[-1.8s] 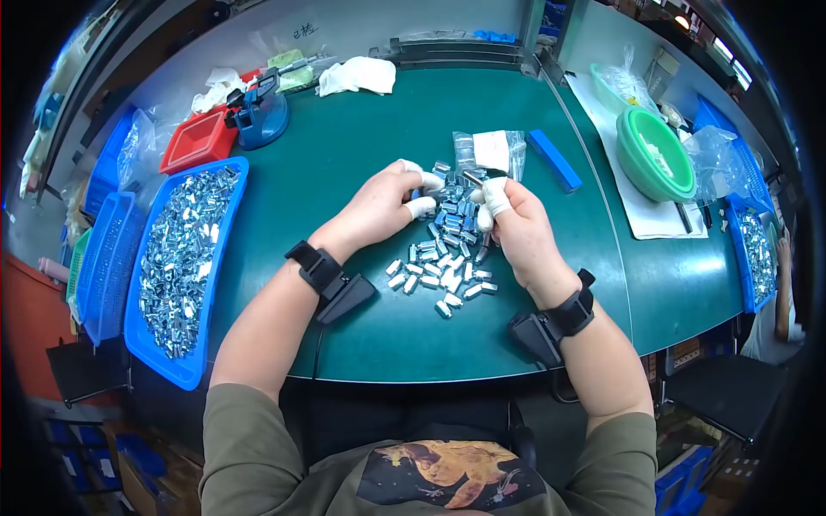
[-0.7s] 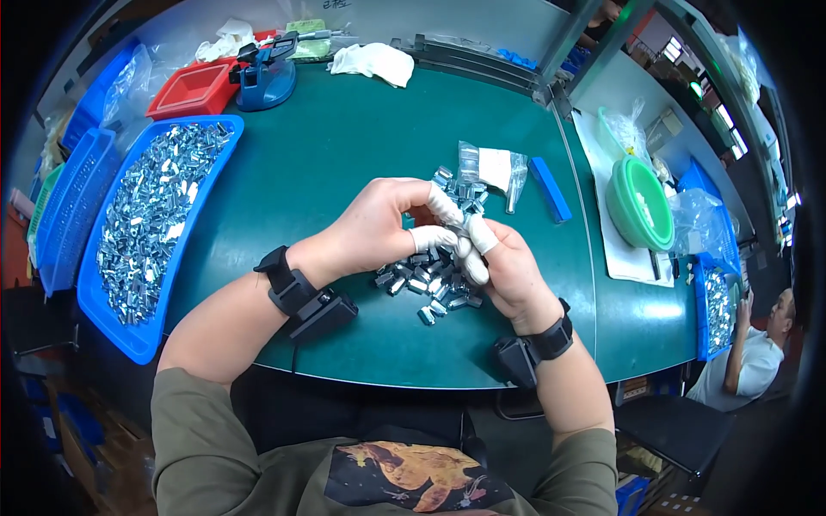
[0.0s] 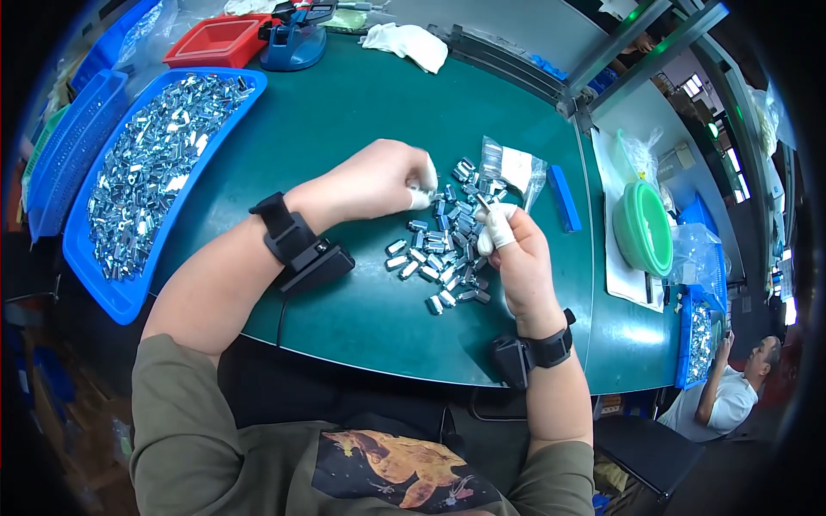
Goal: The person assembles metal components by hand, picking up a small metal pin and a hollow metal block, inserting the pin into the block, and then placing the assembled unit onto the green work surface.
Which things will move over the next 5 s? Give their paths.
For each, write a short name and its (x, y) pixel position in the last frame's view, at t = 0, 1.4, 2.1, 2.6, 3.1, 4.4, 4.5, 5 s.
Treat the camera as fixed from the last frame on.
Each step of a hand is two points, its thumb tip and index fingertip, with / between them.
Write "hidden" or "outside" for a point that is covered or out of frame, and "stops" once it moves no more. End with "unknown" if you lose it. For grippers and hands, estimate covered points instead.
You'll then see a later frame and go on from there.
thin metal pin: (483, 201) (504, 210) (494, 202) (484, 209) (489, 221) (494, 204) (488, 203) (478, 202)
small hollow metal block: (430, 193) (450, 134) hidden hidden hidden hidden hidden hidden
small hollow metal block: hidden hidden hidden (469, 202) (480, 218) hidden hidden hidden
left hand: (425, 201)/(424, 185) (449, 153)/(449, 139) (427, 164)/(437, 145) (463, 212)/(468, 201) (467, 223)/(477, 215) (433, 126)/(430, 117) (436, 160)/(433, 150) (459, 180)/(458, 173)
right hand: (492, 214)/(477, 218) (514, 210)/(497, 214) (506, 206)/(491, 207) (496, 207)/(487, 212) (498, 213)/(482, 222) (507, 205)/(487, 218) (501, 207)/(484, 221) (490, 213)/(475, 215)

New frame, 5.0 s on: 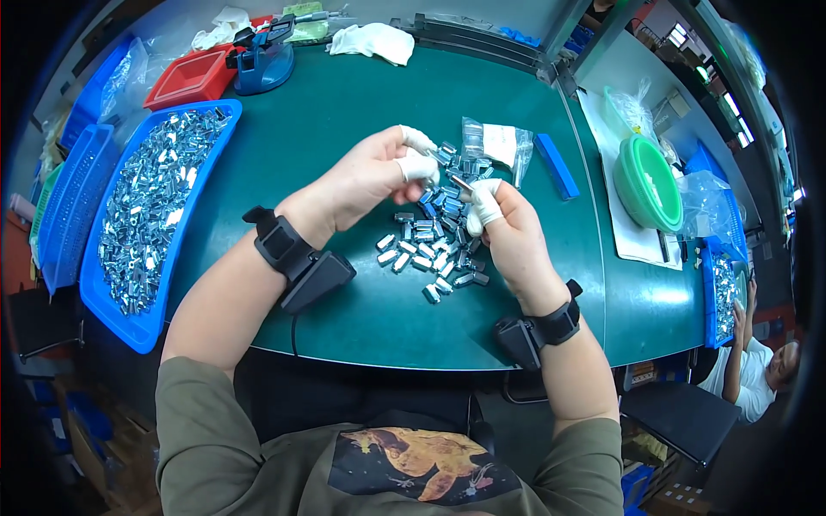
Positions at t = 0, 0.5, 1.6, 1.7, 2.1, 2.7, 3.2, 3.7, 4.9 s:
thin metal pin: (462, 184) (459, 190) (480, 189) (487, 185) (480, 178) (464, 199) (468, 191) (476, 189) (458, 195)
small hollow metal block: (436, 156) (445, 184) (192, 110) hidden hidden hidden hidden hidden hidden
small hollow metal block: hidden hidden hidden hidden (409, 211) (447, 194) (450, 185) (454, 165) hidden
left hand: (437, 166)/(436, 159) (448, 198)/(446, 184) (206, 102)/(190, 103) (196, 102)/(167, 112) (409, 218)/(408, 202) (452, 202)/(455, 190) (454, 195)/(460, 164) (448, 183)/(453, 154) (446, 199)/(447, 183)
right hand: (476, 193)/(461, 198) (475, 196)/(464, 199) (494, 184)/(478, 198) (497, 181)/(478, 196) (493, 179)/(476, 190) (475, 194)/(469, 199) (485, 184)/(467, 199) (483, 190)/(466, 210) (466, 198)/(456, 211)

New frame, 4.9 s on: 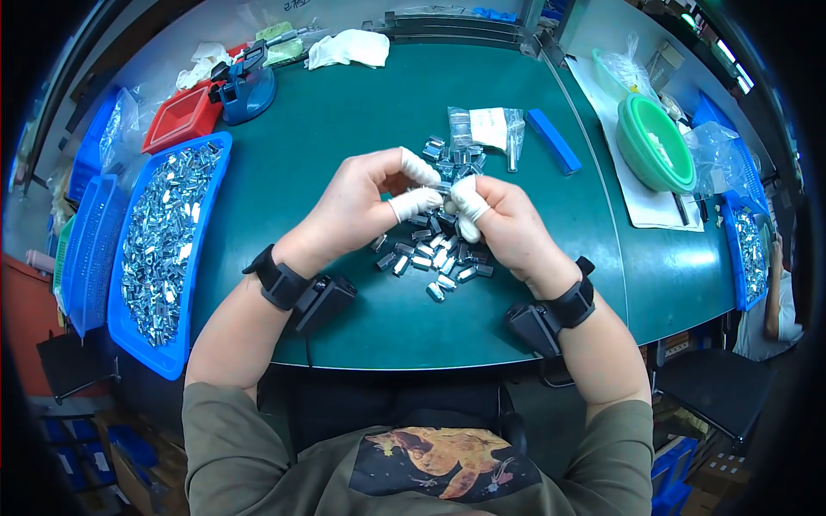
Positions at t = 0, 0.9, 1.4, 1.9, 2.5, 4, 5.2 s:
thin metal pin: (449, 190) (513, 145) (544, 125) (542, 119) (531, 118) (459, 198) (453, 175)
pile of small metal blocks: (438, 232) (438, 232) (446, 221) (425, 228) (415, 243) (404, 242) (404, 242)
small hollow metal block: (440, 188) (172, 141) hidden hidden hidden hidden hidden
left hand: (434, 196)/(433, 180) (185, 129)/(175, 131) (452, 178)/(463, 164) (413, 186)/(421, 170) (457, 219)/(458, 209) (440, 207)/(438, 189) (406, 194)/(398, 182)

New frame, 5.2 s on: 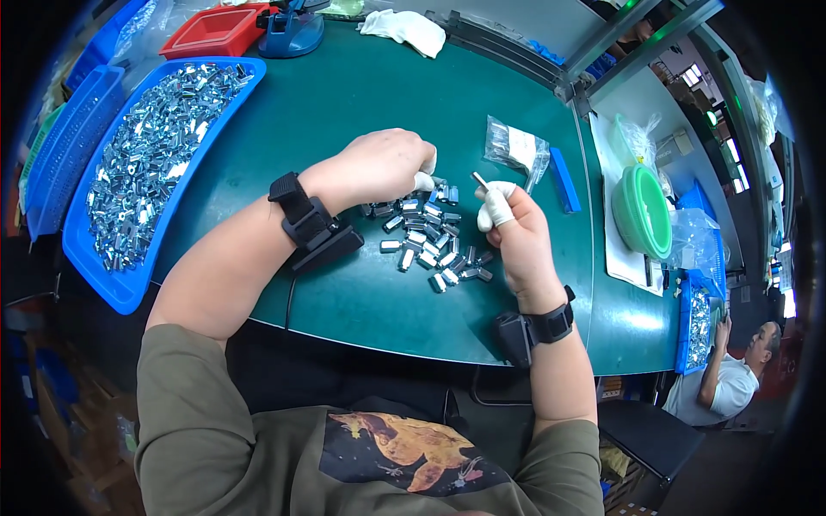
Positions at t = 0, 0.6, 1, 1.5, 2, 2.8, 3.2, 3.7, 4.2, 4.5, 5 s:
thin metal pin: (480, 181) (475, 184) (479, 182) (483, 199) (485, 200) (509, 169) (511, 163) (490, 164) (474, 178) (482, 191) (487, 190)
pile of small metal blocks: (419, 226) (419, 226) (419, 226) (419, 226) (419, 226) (423, 223) (393, 185) (382, 181) stops
small hollow metal block: (427, 177) (459, 173) (466, 172) (475, 194) (477, 196) hidden hidden hidden hidden hidden hidden
small hollow metal block: hidden hidden hidden hidden hidden hidden hidden (424, 147) (465, 169) (478, 182) (478, 186)
left hand: (428, 183)/(422, 170) (457, 182)/(457, 165) (471, 193)/(472, 175) (478, 214)/(483, 196) (480, 212)/(485, 192) (402, 278)/(438, 222) (431, 254)/(461, 238) (430, 156)/(427, 143) (465, 177)/(472, 165) (472, 188)/(485, 172) (472, 188)/(509, 154)
right hand: (491, 192)/(478, 193) (486, 198)/(482, 194) (486, 197)/(481, 196) (492, 197)/(472, 208) (495, 189)/(475, 199) (522, 171)/(502, 178) (523, 173)/(506, 173) (502, 172)/(489, 174) (486, 183)/(479, 184) (491, 192)/(479, 201) (503, 188)/(484, 193)

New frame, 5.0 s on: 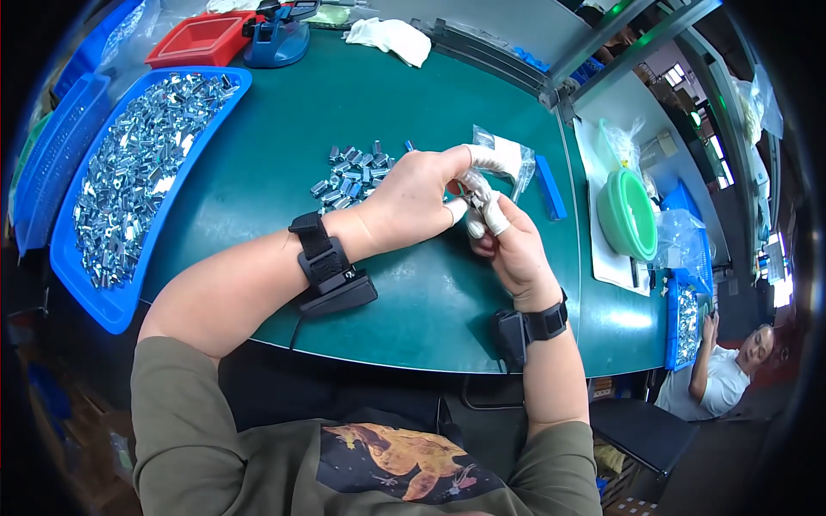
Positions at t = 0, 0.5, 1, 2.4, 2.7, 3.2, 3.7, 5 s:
small hollow metal block: (467, 197) (484, 222) (473, 203) hidden hidden hidden hidden hidden
small hollow metal block: hidden hidden hidden (463, 175) (461, 180) (483, 201) (478, 169) hidden
left hand: (461, 199)/(498, 165) (477, 221)/(489, 205) (474, 214)/(471, 198) (463, 172)/(461, 172) (462, 186)/(463, 174) (480, 213)/(486, 198) (476, 181)/(473, 163) (444, 156)/(448, 146)
right hand: (491, 198)/(472, 204) (496, 197)/(481, 199) (487, 203)/(475, 202) (484, 193)/(470, 192) (488, 193)/(472, 206) (499, 196)/(479, 220) (501, 190)/(482, 206) (481, 196)/(469, 197)

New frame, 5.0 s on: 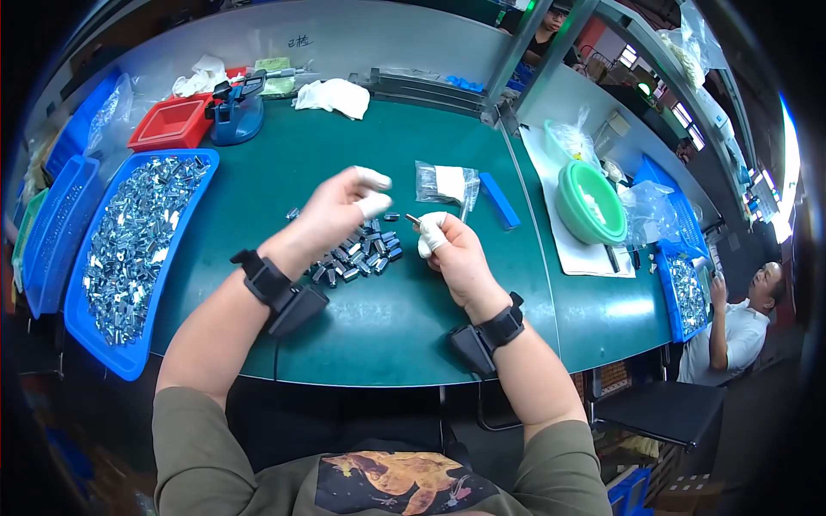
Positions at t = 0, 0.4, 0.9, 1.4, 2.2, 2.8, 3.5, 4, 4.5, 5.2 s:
small hollow metal block: hidden (400, 219) (405, 221) (414, 241) hidden hidden hidden hidden hidden hidden
small hollow metal block: hidden hidden hidden hidden hidden (386, 208) (406, 199) (422, 210) (429, 224) hidden
left hand: (382, 196)/(385, 186) (402, 226)/(403, 216) (405, 231)/(405, 220) (418, 249)/(417, 235) (396, 202)/(389, 191) (389, 216)/(389, 202) (410, 202)/(407, 197) (421, 215)/(415, 202) (432, 234)/(427, 218) (273, 172)/(264, 160)
right hand: (423, 224)/(414, 227) (421, 224)/(413, 231) (422, 224)/(411, 240) (427, 229)/(411, 245) (430, 217)/(416, 232) (421, 217)/(411, 223) (429, 212)/(420, 219) (437, 209)/(425, 234) (436, 213)/(423, 227) (424, 211)/(415, 227)

